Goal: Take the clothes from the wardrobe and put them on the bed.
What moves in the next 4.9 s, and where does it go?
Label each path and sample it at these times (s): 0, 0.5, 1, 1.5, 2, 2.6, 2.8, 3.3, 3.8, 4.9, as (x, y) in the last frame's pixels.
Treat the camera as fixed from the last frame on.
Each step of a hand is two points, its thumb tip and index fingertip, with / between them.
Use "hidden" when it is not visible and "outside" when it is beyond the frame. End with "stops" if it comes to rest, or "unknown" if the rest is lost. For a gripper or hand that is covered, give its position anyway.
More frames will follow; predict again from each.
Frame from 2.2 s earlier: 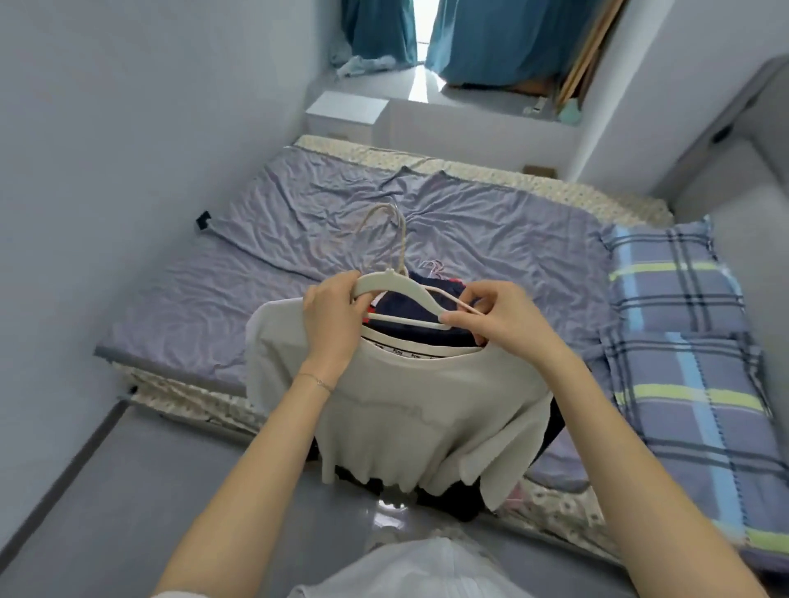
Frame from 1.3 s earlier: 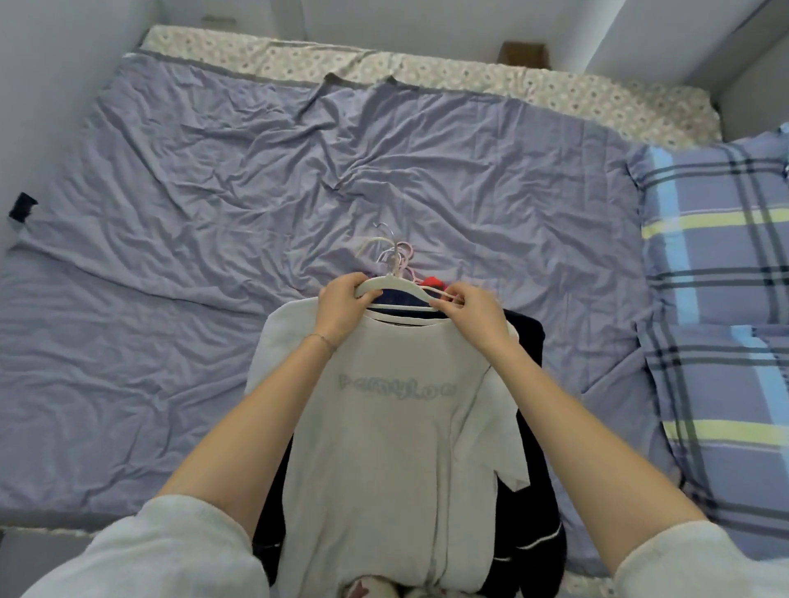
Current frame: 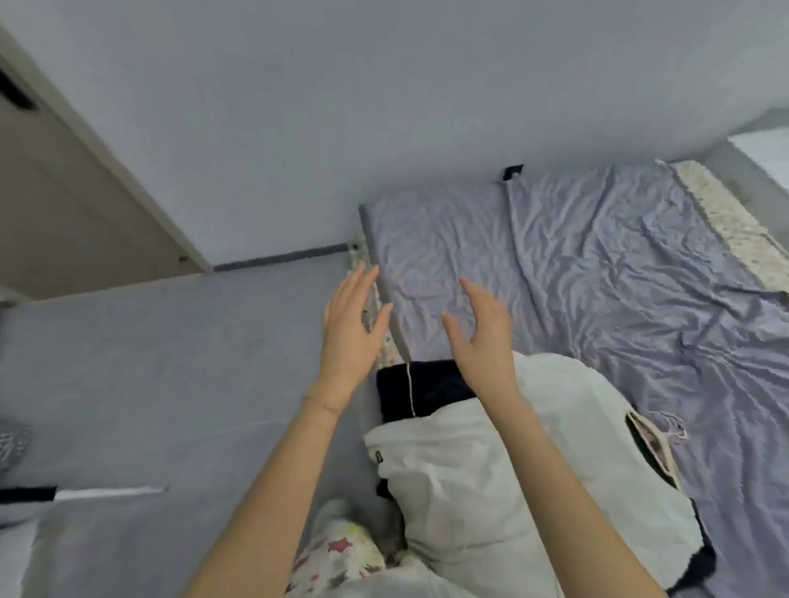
left hand: (387, 304)/(373, 270) outside outside unknown
right hand: (447, 314)/(462, 281) outside outside unknown

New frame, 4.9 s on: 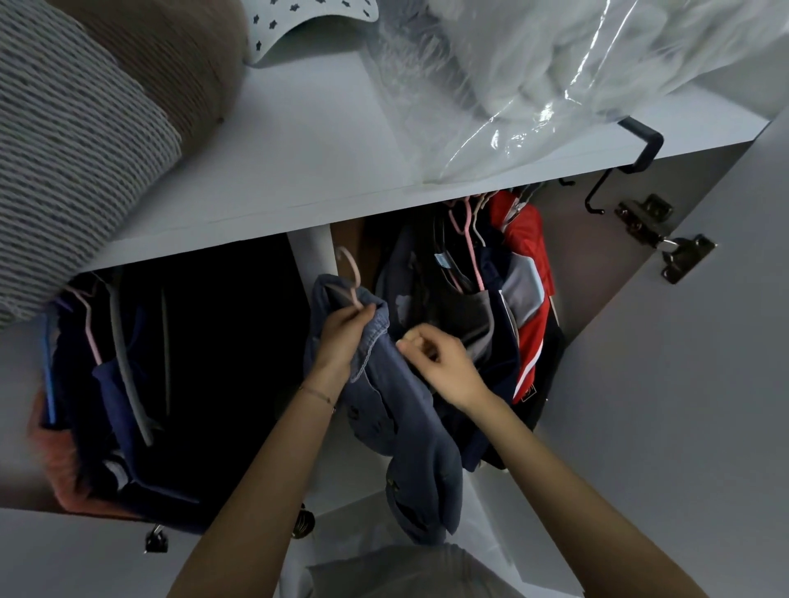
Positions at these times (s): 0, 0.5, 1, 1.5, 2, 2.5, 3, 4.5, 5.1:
blue denim jacket on hanger: (394, 407) (388, 392) (380, 378) (382, 403) (380, 399) (390, 392) (417, 421) outside hidden
dark gray top on pink hanger: (446, 314) (439, 326) (423, 331) (426, 338) (427, 341) (434, 357) (467, 437) outside hidden
left hand: (373, 305)/(379, 320) (382, 309)/(386, 330) (374, 311)/(378, 317) (375, 315)/(380, 324) (376, 322)/(381, 328) (385, 311)/(389, 316) (426, 330)/(429, 339) unknown
right hand: (399, 345)/(404, 354) (471, 310)/(478, 282) (450, 297)/(455, 295) (461, 274)/(453, 289) (465, 274)/(461, 297) (449, 307)/(450, 324) (447, 370)/(442, 378) unknown

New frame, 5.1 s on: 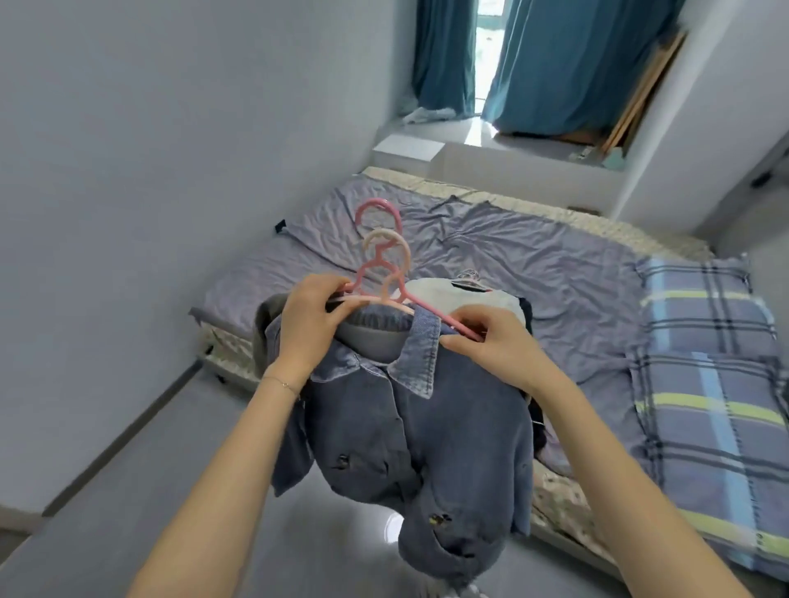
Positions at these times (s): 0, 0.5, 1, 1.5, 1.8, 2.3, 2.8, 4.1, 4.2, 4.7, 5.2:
blue denim jacket on hanger: (413, 432) (468, 315) (466, 336) (465, 351) (466, 342) (475, 325) (475, 325) hidden hidden hidden hidden
dark gray top on pink hanger: (274, 323) (375, 236) (410, 251) (412, 280) (415, 279) (415, 279) (415, 279) hidden hidden hidden hidden
left hand: (364, 296)/(350, 292) (461, 196)/(445, 206) (470, 233)/(458, 239) (462, 259)/(460, 257) (457, 254)/(458, 246) (439, 243)/(432, 231) (338, 339)/(309, 333) unknown
right hand: (441, 338)/(456, 345) (517, 218)/(512, 204) (503, 248)/(500, 242) (497, 267)/(493, 265) (495, 262)/(498, 256) (471, 244)/(473, 233) (371, 305)/(354, 287) unknown

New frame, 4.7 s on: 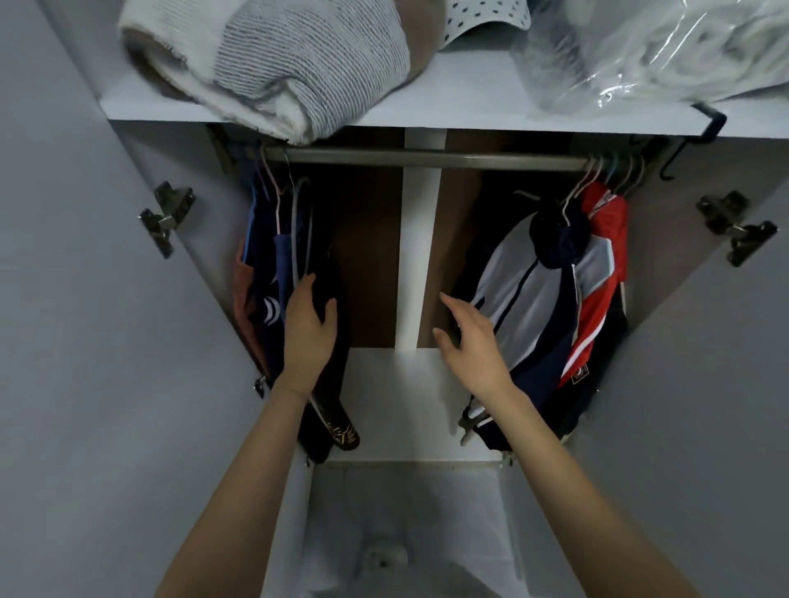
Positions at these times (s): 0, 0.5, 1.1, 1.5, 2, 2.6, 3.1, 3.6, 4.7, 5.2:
black shorts with yellow print on hanger: (323, 333) (317, 312) (369, 334) (405, 327) (435, 360) (433, 360) (424, 395) (445, 463) outside outside
navy and gray jacket on hanger: (530, 308) (530, 308) (530, 308) (530, 308) (520, 324) (505, 326) (496, 355) (521, 438) outside hidden
left hand: (332, 298)/(317, 274) (310, 237)/(298, 220) (353, 217)/(357, 213) (418, 237)/(422, 227) (448, 275)/(450, 266) (453, 275)/(453, 268) (473, 296)/(477, 290) (523, 363)/(525, 356) outside unknown
right hand: (437, 330)/(444, 293) (409, 278)/(416, 245) (473, 270)/(485, 243) (533, 273)/(550, 244) (537, 265)/(559, 261) (542, 229)/(543, 245) (523, 285)/(519, 302) (535, 368)/(534, 377) outside unknown

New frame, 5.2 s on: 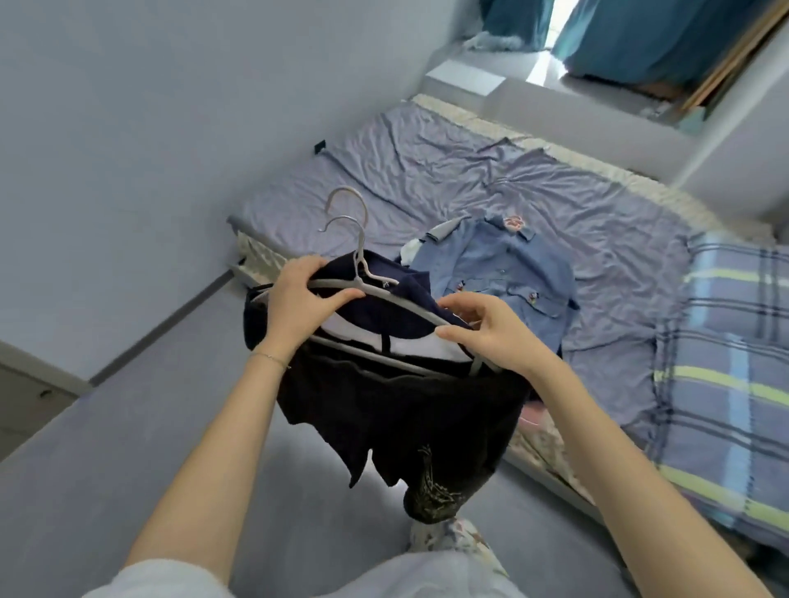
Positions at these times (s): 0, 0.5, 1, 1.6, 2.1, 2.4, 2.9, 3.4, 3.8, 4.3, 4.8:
black shorts with yellow print on hanger: (401, 425) (475, 286) (493, 260) (488, 298) (485, 283) (485, 283) (485, 283) (485, 283) hidden hidden hidden
navy and gray jacket on hanger: (382, 318) (499, 215) (521, 200) (517, 235) (512, 232) (512, 232) (512, 232) hidden hidden hidden hidden
left hand: (361, 287)/(336, 276) (506, 168)/(474, 173) (524, 168)/(506, 170) (509, 214)/(508, 209) (502, 180)/(502, 168) (467, 177)/(459, 163) (329, 309)/(291, 302) outside unknown
right hand: (436, 329)/(427, 313) (549, 187)/(557, 202) (552, 179)/(557, 187) (545, 226)/(546, 226) (533, 186)/(541, 179) (499, 170)/(499, 158) (357, 270)/(333, 246) outside outside unknown

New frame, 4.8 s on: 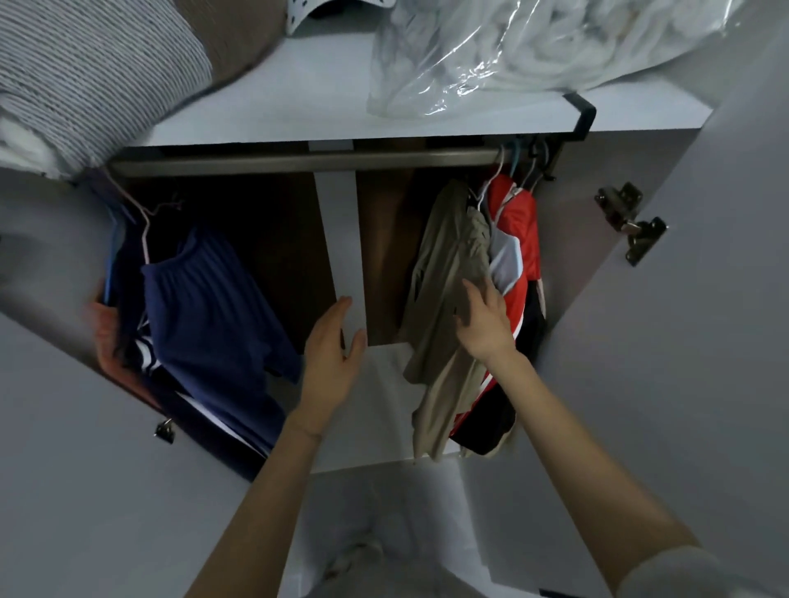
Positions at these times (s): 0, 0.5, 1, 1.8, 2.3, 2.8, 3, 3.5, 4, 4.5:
khaki garment on white hanger: (446, 308) (439, 312) (432, 315) (389, 297) (362, 321) (395, 269) (414, 276) (506, 387) outside outside
blue shorts on pink hanger: (216, 327) (216, 327) (216, 327) (227, 339) (254, 344) (370, 361) (383, 366) (457, 465) outside outside
left hand: (361, 331)/(347, 299) (323, 291)/(317, 259) (325, 290)/(316, 259) (199, 273)/(163, 246) (222, 242)/(224, 233) (363, 269)/(358, 261) (387, 283)/(384, 277) (479, 361)/(471, 316) outside unknown
right hand: (456, 319)/(467, 281) (432, 276)/(462, 260) (459, 255)/(447, 264) (390, 272)/(382, 292) (383, 269)/(379, 296) (372, 286)/(376, 308) (397, 313)/(402, 329) (506, 449)/(507, 478) outside unknown

